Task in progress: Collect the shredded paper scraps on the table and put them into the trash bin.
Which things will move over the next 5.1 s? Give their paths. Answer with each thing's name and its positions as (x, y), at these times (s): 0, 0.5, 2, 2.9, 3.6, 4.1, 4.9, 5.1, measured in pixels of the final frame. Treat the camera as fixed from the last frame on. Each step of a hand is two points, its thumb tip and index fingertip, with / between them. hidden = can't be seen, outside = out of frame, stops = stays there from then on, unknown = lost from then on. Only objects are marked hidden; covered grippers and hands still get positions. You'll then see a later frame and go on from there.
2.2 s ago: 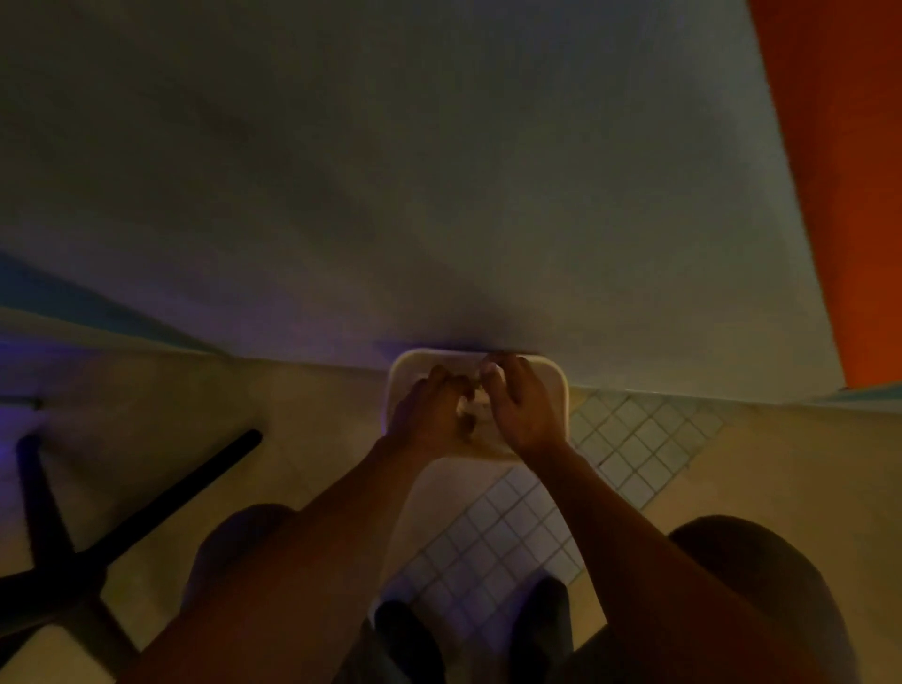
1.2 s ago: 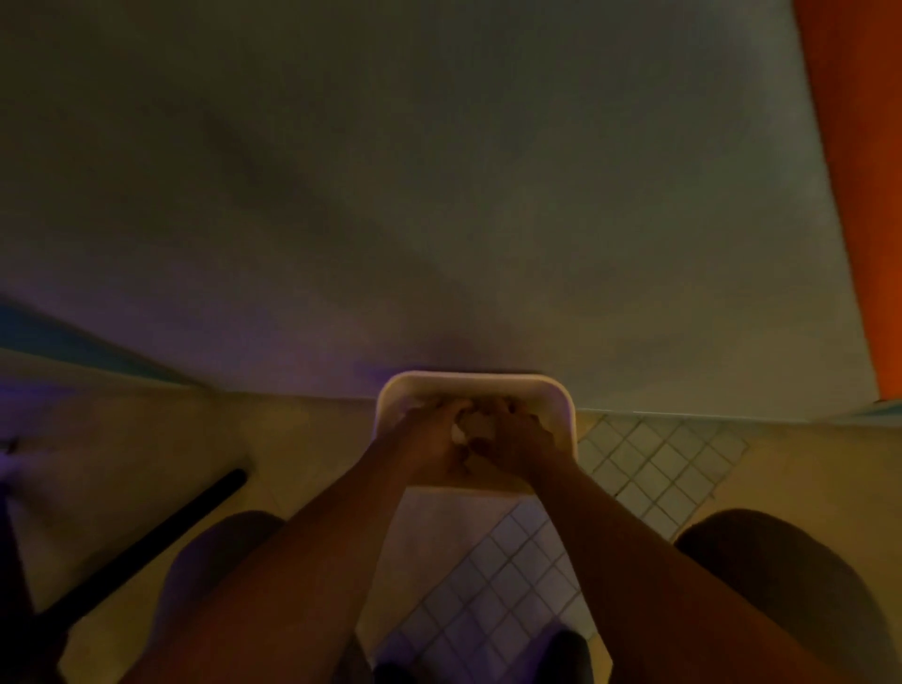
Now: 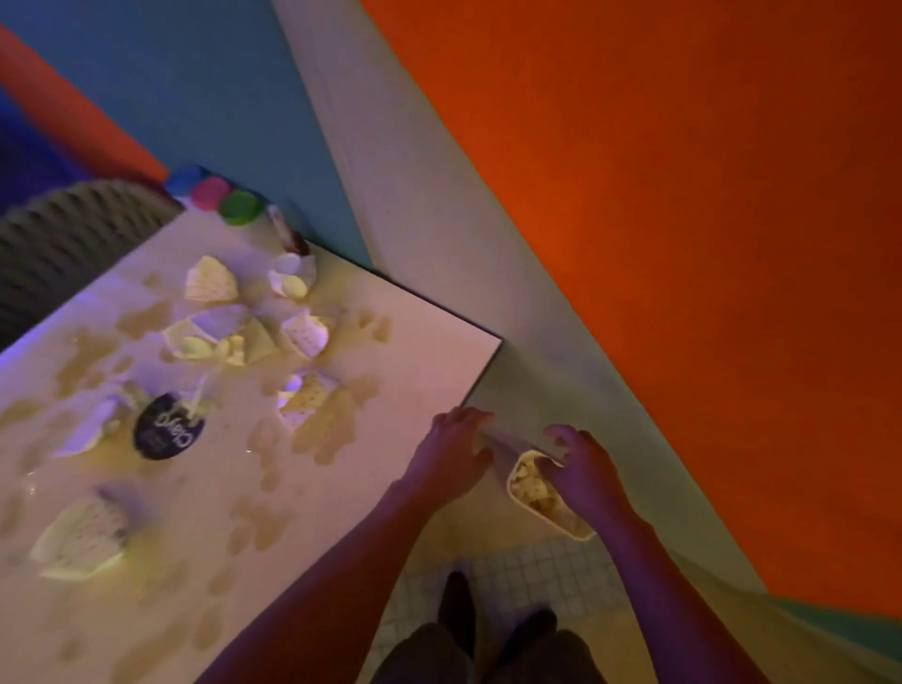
small dotted paper cup scraps: (303, 399) (303, 399) (315, 382) (192, 430) (74, 562) (75, 591) (27, 616) (27, 614)
curved dotted paper scrap: (306, 334) (306, 334) (305, 331) (216, 425) (106, 558) (110, 583) (61, 606) (61, 604)
left hand: (487, 451)/(489, 412) (314, 453)/(308, 420) (310, 388)/(288, 375) (170, 406)/(189, 404) (58, 530)/(64, 510) (41, 583)/(51, 566) (26, 590)/(14, 585) (31, 589)/(17, 582)
right hand: (538, 465)/(543, 435) (411, 419)/(410, 395) (310, 317)/(305, 305) (213, 406)/(172, 403) (101, 538)/(51, 528) (90, 553)/(55, 566) (62, 535)/(30, 540) (79, 532)/(49, 505)

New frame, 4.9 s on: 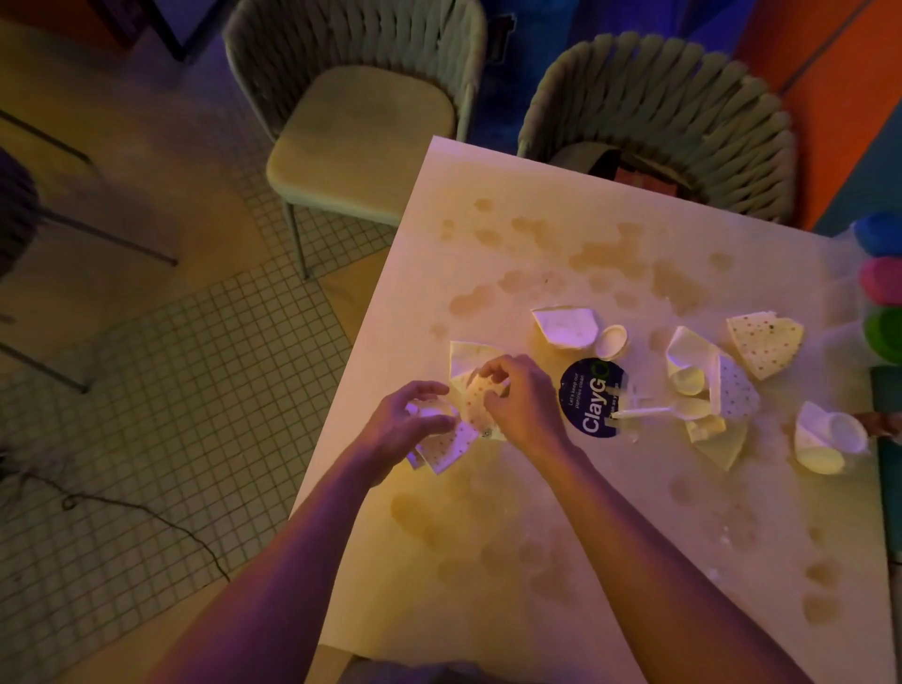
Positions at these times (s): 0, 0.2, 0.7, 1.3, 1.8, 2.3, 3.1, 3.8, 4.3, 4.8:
small dotted paper cup scraps: (440, 439) (441, 437) (431, 435) (435, 441) (439, 439) (475, 435) outside outside outside outside
curved dotted paper scrap: (447, 447) (448, 444) (437, 440) (437, 446) (441, 444) (481, 453) outside outside hidden hidden
large dotted paper cup scraps: (475, 384) (481, 387) (496, 382) (474, 363) (477, 371) (545, 423) outside outside outside outside
left hand: (457, 422)/(449, 394) (457, 423)/(451, 393) (442, 420)/(442, 386) (450, 421)/(447, 388) (452, 421)/(445, 381) (499, 439)/(494, 405) outside outside outside outside
right hand: (493, 398)/(482, 376) (493, 399)/(503, 354) (505, 384)/(509, 382) (469, 380)/(472, 330) (467, 386)/(480, 350) (523, 423)/(555, 397) outside outside outside outside

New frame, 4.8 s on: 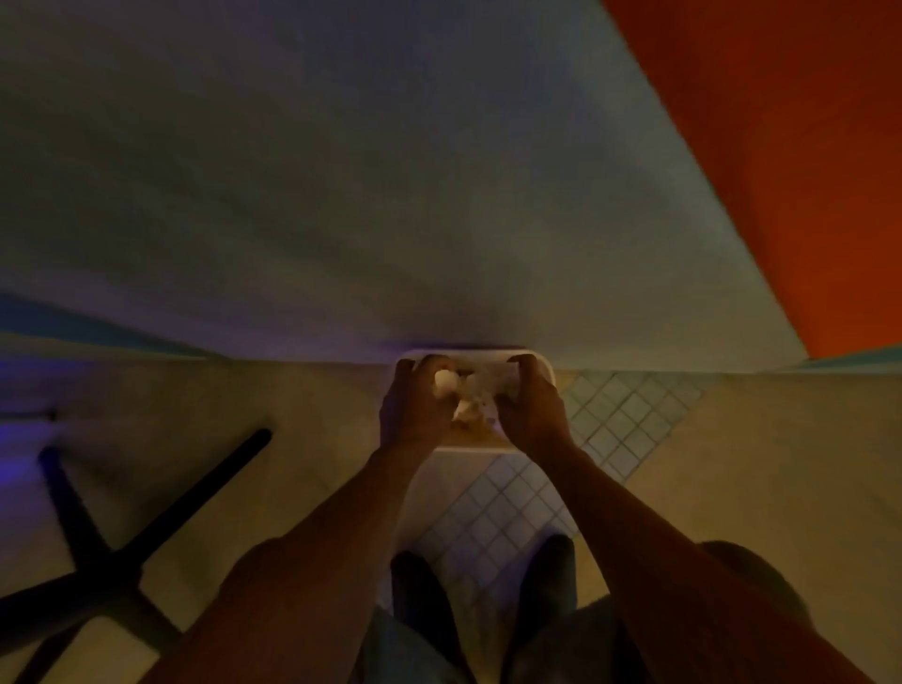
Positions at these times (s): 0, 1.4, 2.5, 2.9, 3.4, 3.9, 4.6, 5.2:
left hand: (455, 395)/(451, 371) (451, 420)/(426, 373) unknown

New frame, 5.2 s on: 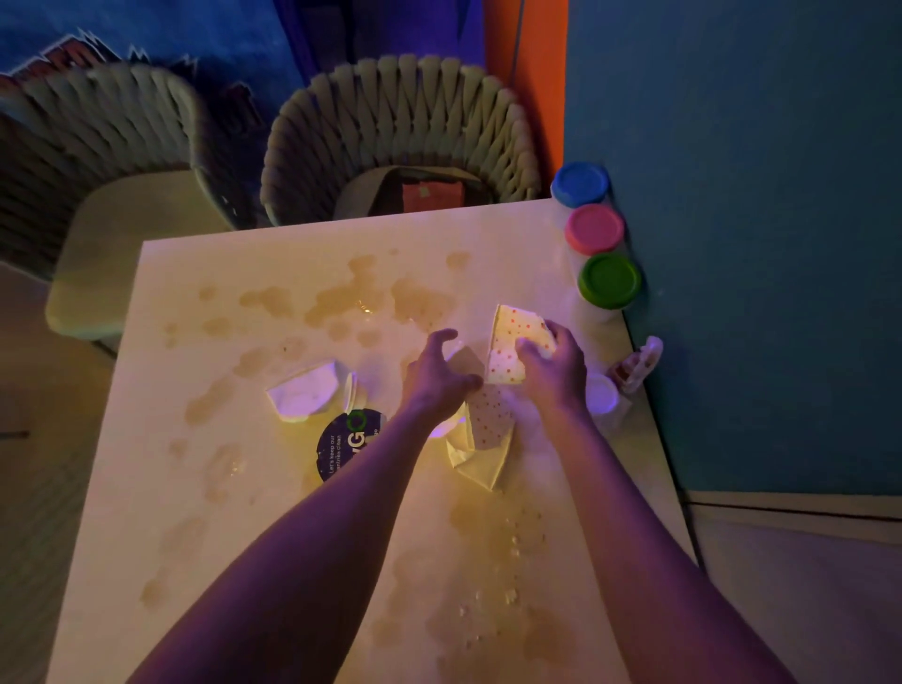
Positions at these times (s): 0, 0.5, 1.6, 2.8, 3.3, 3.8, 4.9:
dotted paper wedge: (517, 344) (463, 450) (354, 455) (302, 404) (331, 437) (444, 526) outside
folded dotted paper scrap: (476, 398) (403, 433) (302, 535) (254, 519) (265, 523) (350, 559) outside
white half-round paper scrap: (304, 392) (304, 392) (304, 392) (280, 417) (311, 429) (422, 501) outside
left hand: (480, 383)/(457, 336) (424, 436)/(412, 408) (304, 528)/(295, 502) (251, 512)/(244, 490) (265, 514)/(258, 489) (354, 556)/(358, 522) outside
right hand: (524, 342)/(541, 324) (471, 445)/(469, 435) (364, 448)/(370, 428) (299, 393)/(323, 375) (328, 438)/(348, 422) (450, 526)/(462, 508) outside

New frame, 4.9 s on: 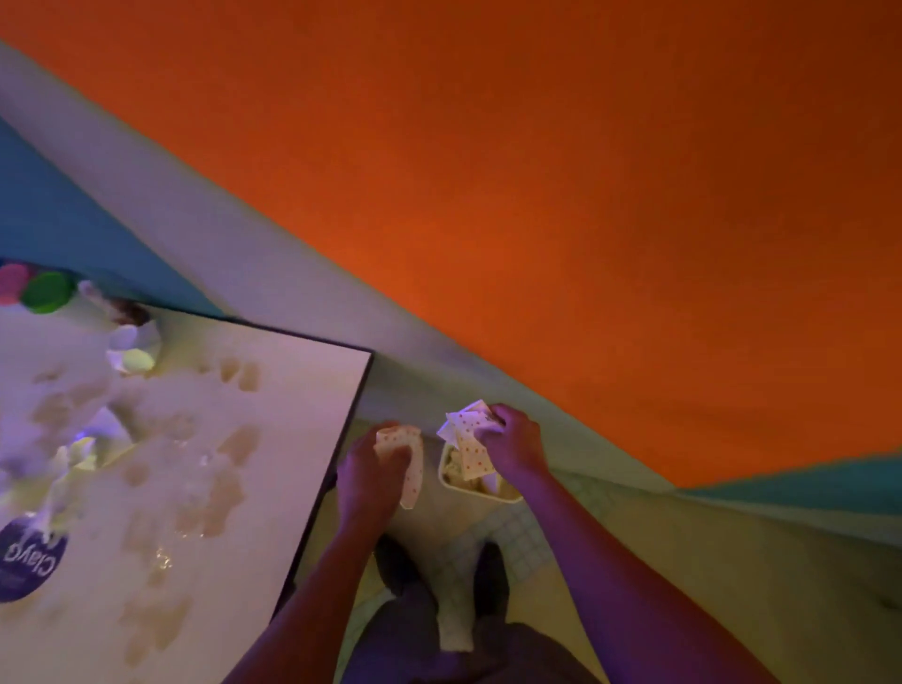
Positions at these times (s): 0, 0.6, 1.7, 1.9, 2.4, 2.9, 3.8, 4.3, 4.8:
dotted paper wedge: (471, 437) (522, 499) (502, 476) (497, 470) (494, 473) stops
folded dotted paper scrap: (403, 460) (442, 484) (460, 465) (467, 460) stops
left hand: (407, 454)/(396, 428) (446, 477)/(445, 456) (464, 464)/(458, 451) (467, 459)/(465, 446) unknown
right hand: (478, 436)/(481, 424) (533, 496)/(535, 483) (513, 473)/(518, 466) (505, 468)/(512, 459) unknown

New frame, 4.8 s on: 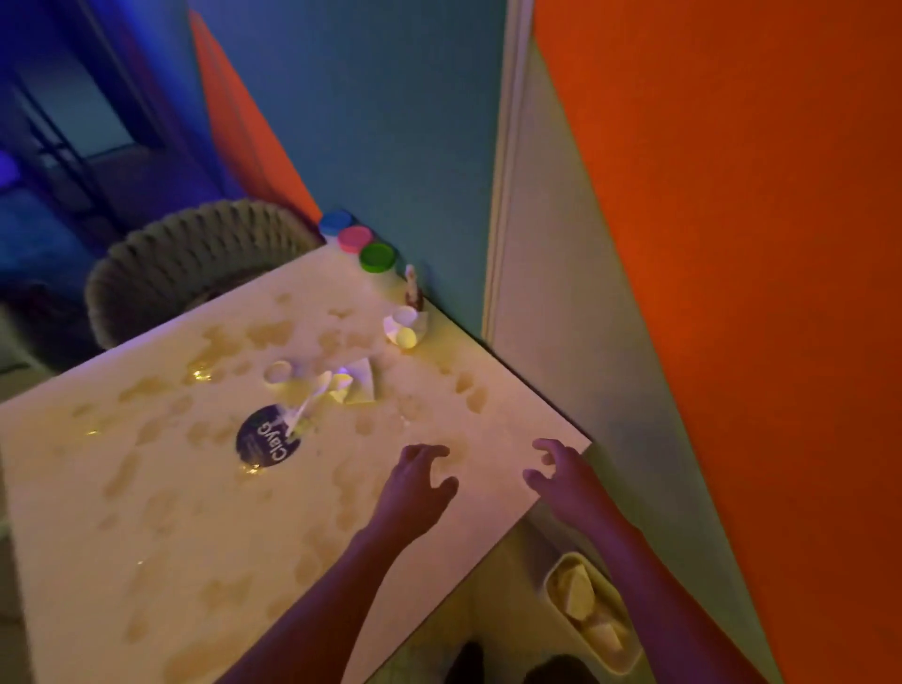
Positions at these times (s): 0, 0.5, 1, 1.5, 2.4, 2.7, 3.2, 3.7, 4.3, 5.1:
white angular paper scraps: (352, 382) (352, 382) (352, 382) (364, 379) (337, 405) (326, 435) (322, 422) (293, 435) (251, 448) (254, 440)
white paper cup scraps: (404, 327) (404, 327) (404, 327) (397, 327) (375, 370) (368, 380) (342, 398) (297, 425) (253, 449) (256, 442)
round paper cup bottom: (278, 372) (278, 372) (278, 372) (278, 372) (278, 372) (278, 372) (278, 372) (278, 372) (273, 373) (318, 368)
round paper cup bottom: (404, 316) (404, 316) (404, 316) hidden hidden hidden (352, 392) stops
left hand: (454, 481)/(447, 450) (370, 440)/(357, 417) (356, 388)/(337, 357) (370, 395)/(346, 354) (342, 419)/(326, 391) (337, 430)/(307, 406) (290, 394)/(310, 409) (293, 432)/(290, 423) (234, 452)/(217, 450) (257, 437)/(225, 435)
right hand: (526, 476)/(531, 449) (444, 403)/(448, 386) (412, 340)/(414, 321) (392, 339)/(393, 314) (388, 373)/(364, 359) (385, 380)/(359, 367) (342, 400)/(335, 375) (302, 431)/(294, 406) (266, 377)/(260, 352) (308, 362)/(314, 364)

